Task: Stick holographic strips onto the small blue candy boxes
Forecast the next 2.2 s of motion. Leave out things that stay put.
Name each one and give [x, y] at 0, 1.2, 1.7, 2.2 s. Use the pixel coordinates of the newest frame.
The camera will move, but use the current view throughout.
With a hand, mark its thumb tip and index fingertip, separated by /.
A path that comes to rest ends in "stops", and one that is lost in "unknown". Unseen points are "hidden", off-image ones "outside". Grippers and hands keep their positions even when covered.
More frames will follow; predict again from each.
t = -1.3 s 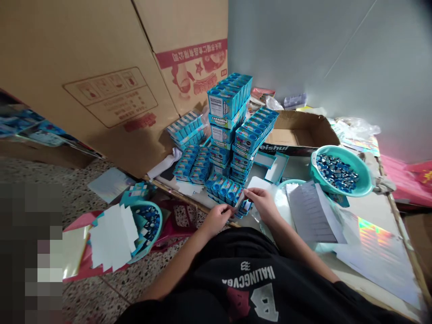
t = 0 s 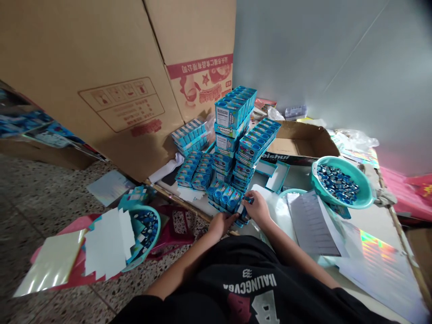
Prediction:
folded holographic sticker sheet: [313, 224] [302, 212] [320, 203] [306, 193]
small holographic strip: [242, 207] [257, 210] hidden hidden
left hand: [237, 214]/[232, 225] [254, 221]/[244, 227] [301, 208]/[302, 213] [292, 197]/[285, 190]
right hand: [244, 200]/[245, 197] [303, 240]/[298, 224] [305, 253]/[297, 251] [298, 257]/[327, 238]

